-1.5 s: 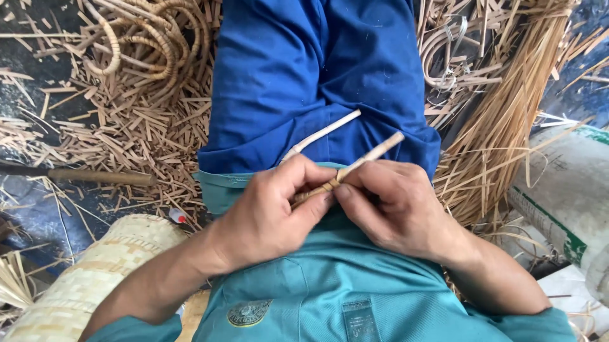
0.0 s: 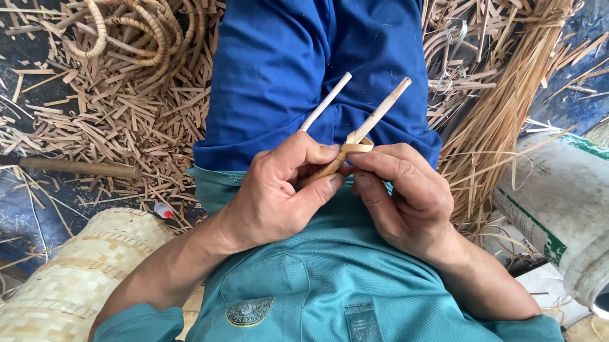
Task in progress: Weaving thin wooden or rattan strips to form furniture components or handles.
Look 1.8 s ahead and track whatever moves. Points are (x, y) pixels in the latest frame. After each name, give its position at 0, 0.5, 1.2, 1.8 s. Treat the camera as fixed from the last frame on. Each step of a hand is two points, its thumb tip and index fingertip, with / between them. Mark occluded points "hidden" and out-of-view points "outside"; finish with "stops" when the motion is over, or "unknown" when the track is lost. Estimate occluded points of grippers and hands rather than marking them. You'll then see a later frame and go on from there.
U-shaped rattan handle with strip wrapping: (326, 169) (332, 168) (315, 161) (336, 172)
left hand: (338, 177)/(336, 159) (339, 182)/(332, 167) (302, 171)/(303, 156) (334, 189)/(331, 179)
right hand: (359, 171)/(359, 154) (363, 174)/(359, 162) (348, 178)/(339, 157) (379, 199)/(381, 181)

